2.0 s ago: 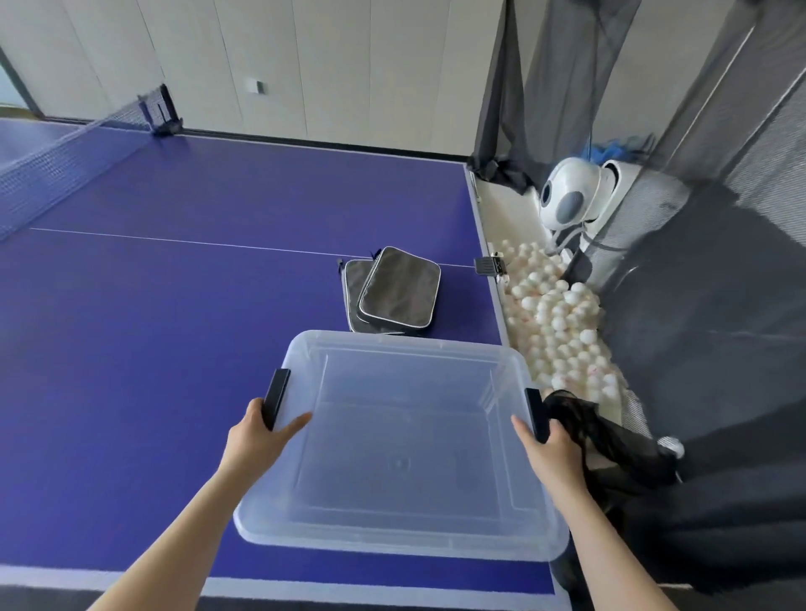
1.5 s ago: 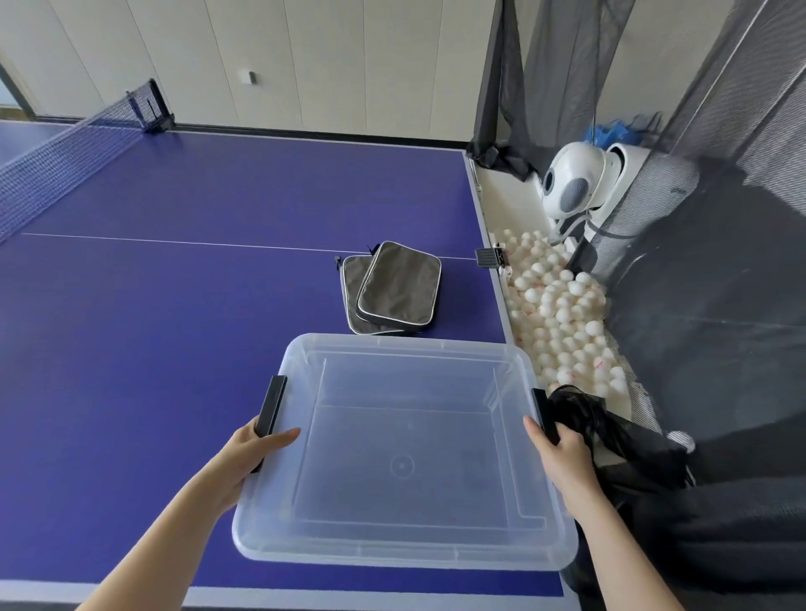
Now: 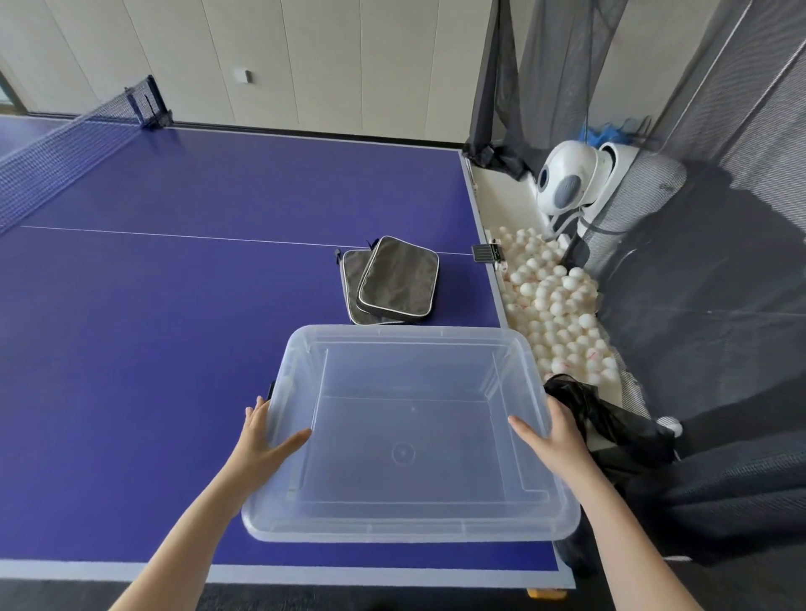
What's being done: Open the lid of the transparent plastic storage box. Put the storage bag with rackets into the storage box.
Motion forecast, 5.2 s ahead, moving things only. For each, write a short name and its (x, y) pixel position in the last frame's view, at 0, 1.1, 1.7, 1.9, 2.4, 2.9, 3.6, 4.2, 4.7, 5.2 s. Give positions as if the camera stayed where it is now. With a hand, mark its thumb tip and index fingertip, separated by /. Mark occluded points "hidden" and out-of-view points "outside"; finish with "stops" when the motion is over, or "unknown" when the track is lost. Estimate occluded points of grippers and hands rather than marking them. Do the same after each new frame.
transparent plastic box lid: (411, 426) (245, 266) (195, 238) (211, 250) (238, 285) stops
left hand: (312, 425)/(272, 386) (127, 273)/(102, 278) (105, 233)/(86, 244) (132, 252)/(119, 254) (166, 291)/(164, 284) (174, 296)/(164, 286) (141, 309)/(128, 286) outside outside outside
right hand: (509, 418)/(540, 392) (346, 260)/(377, 254) (269, 231)/(302, 232) (278, 244)/(307, 244) (295, 284)/(321, 283) (296, 290)/(322, 285) (243, 294)/(272, 275) (72, 374)/(100, 334) outside outside

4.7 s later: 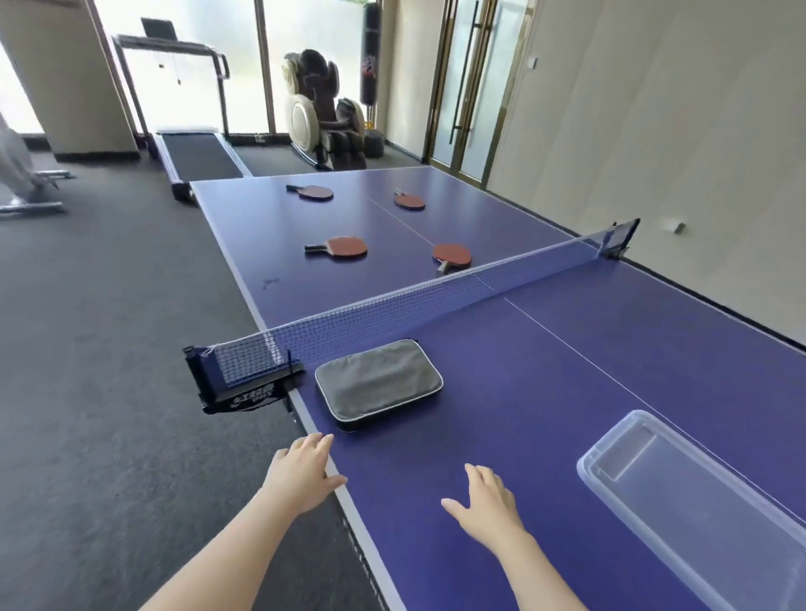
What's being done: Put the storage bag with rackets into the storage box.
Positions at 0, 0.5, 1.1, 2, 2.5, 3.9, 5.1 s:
gray racket bag with white piping: (378, 380) (378, 380) (378, 380) (376, 396) (413, 378) outside hidden
left hand: (349, 471)/(334, 426) (293, 394)/(290, 366) (361, 356)/(358, 340) (373, 368)/(371, 364) (401, 349)/(415, 343) outside outside
right hand: (444, 491)/(468, 456) (371, 431)/(407, 417) (390, 395)/(417, 406) (386, 383)/(419, 393) (420, 375)/(465, 381) unknown

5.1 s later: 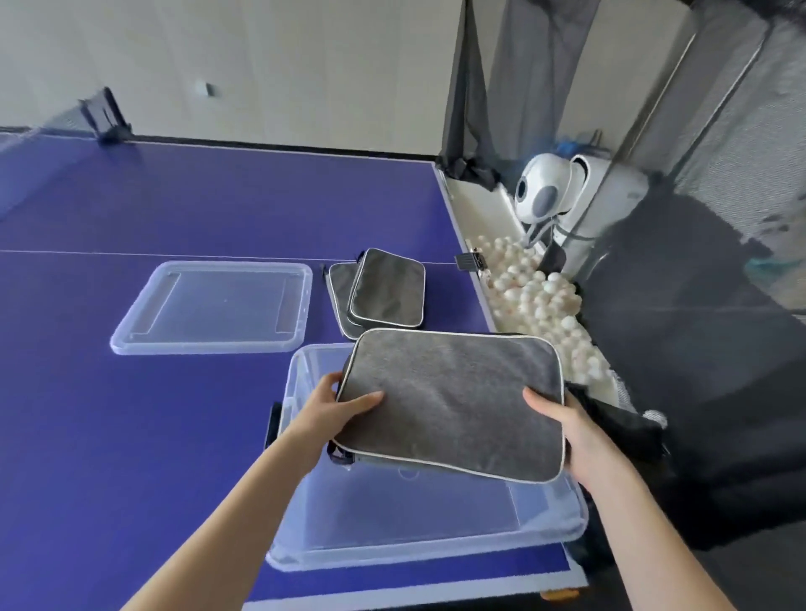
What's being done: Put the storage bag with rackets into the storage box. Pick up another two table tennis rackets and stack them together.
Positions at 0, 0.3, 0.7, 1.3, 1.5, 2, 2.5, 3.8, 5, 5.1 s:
gray racket bag with white piping: (451, 403) (427, 429) (410, 452) (412, 467) (413, 466) (413, 470) (413, 470) hidden hidden hidden
left hand: (386, 396)/(360, 378) (366, 448)/(333, 424) (360, 473)/(328, 449) (359, 485)/(331, 468) (359, 485)/(328, 459) (373, 411)/(359, 369) (302, 361)/(267, 321) outside unknown
right hand: (519, 394)/(512, 380) (475, 408)/(480, 393) (455, 441)/(468, 434) (457, 456)/(479, 450) (458, 456)/(481, 443) (442, 395)/(454, 362) (376, 352)/(383, 316) outside unknown

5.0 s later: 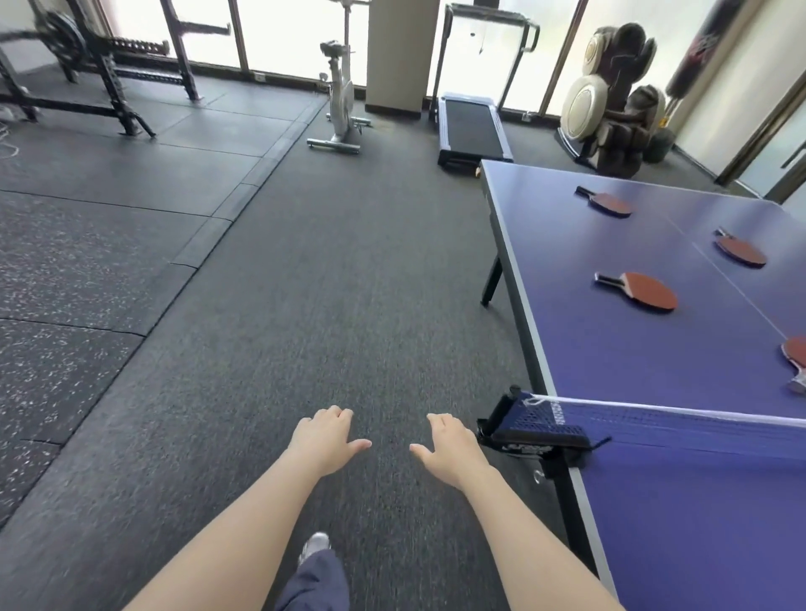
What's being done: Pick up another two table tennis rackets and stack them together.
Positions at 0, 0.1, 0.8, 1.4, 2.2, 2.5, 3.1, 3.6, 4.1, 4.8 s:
red racket with red-and-black handle: (644, 291) (644, 291) (644, 291) (644, 291) (644, 291) (644, 291) (672, 299) (679, 285) (651, 291) (634, 308)
red racket with gray handle: (795, 355) (795, 355) (795, 355) (795, 355) (795, 355) (795, 355) outside (797, 341) (666, 322) (629, 319)
left hand: (371, 439)/(347, 413) (358, 395)/(339, 374) (398, 243)/(389, 233) (525, 228)/(528, 221) (618, 272)/(618, 261) (616, 290)/(606, 280) (657, 292)/(647, 285) (664, 284)/(653, 278) (632, 286)/(619, 281) (614, 304)/(603, 294)
right hand: (412, 441)/(431, 411) (398, 402)/(417, 376) (429, 263)/(447, 257) (541, 258)/(564, 264) (688, 314)/(718, 330) (749, 345)/(780, 362) (795, 372)/outside (765, 352)/(768, 358) (620, 314)/(624, 312) (594, 309)/(592, 304)

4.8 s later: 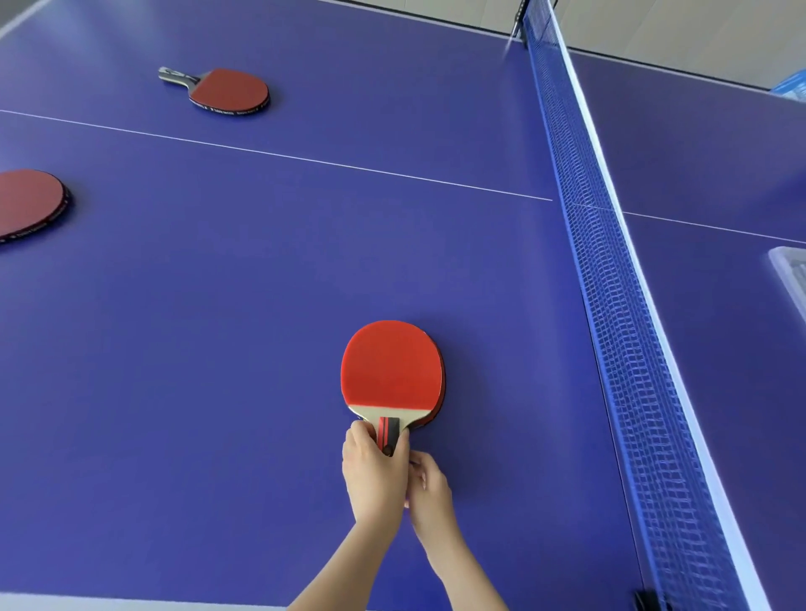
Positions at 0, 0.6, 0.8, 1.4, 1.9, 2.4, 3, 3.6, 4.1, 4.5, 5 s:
red racket with red-and-black handle: (392, 373) (398, 371) (394, 372) (410, 399) (509, 460) outside hidden outside outside outside outside
red racket with gray handle: (431, 409) (399, 410) (390, 408) hidden hidden hidden hidden hidden hidden hidden hidden
left hand: (404, 429)/(382, 443) (414, 433)/(400, 451) (401, 439)/(388, 450) (403, 503)/(386, 503) (487, 596)/(472, 578) outside unknown
right hand: (405, 468)/(391, 466) (415, 448)/(395, 463) (434, 421)/(429, 423) (443, 423)/(442, 418) (560, 518)/(557, 504) outside unknown

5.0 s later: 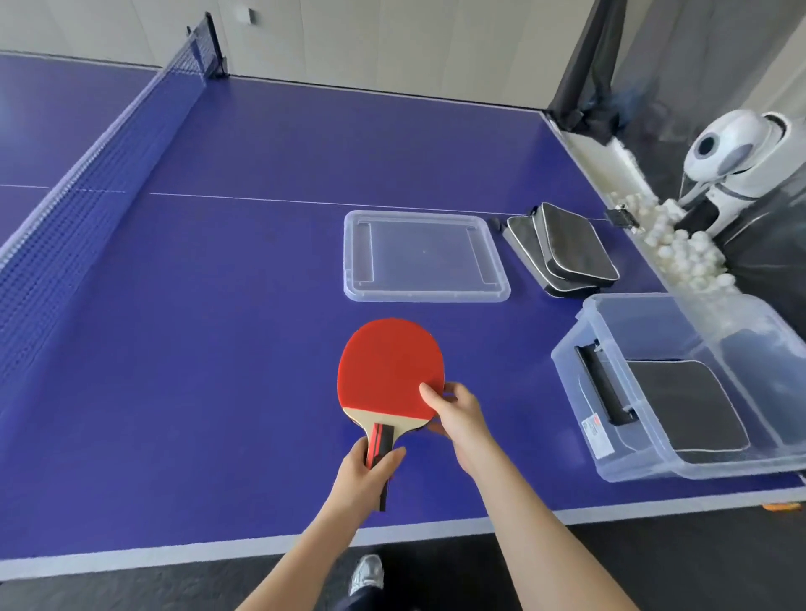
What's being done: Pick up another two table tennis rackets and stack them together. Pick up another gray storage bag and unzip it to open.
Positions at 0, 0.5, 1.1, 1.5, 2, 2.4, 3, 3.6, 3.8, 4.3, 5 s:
red racket with red-and-black handle: (390, 374) (331, 382) (321, 387) (320, 386) (310, 363) stops
gray racket bag with white piping: (576, 243) (576, 243) (576, 243) (576, 243) (576, 243) (576, 243) (576, 243) (576, 243) (578, 246) (586, 229) (514, 196)
left hand: (401, 449)/(389, 459) (345, 428)/(330, 450) (330, 429)/(319, 447) (341, 437)/(313, 441) (386, 384)/(353, 366) (494, 314)/(468, 272) (581, 255)/(549, 236) (572, 243)/(538, 232) (568, 243)/(537, 233) (573, 235)/(543, 220) (484, 188)/(470, 179)
right hand: (421, 384)/(426, 386) (358, 376)/(368, 383) (348, 381)/(364, 387) (367, 382)/(385, 376) (453, 361)/(472, 334) (538, 319)/(561, 290) (657, 263)/(675, 250) (617, 251)/(624, 249) (602, 252)/(609, 248) (607, 235)/(618, 220) (538, 219)/(567, 179)

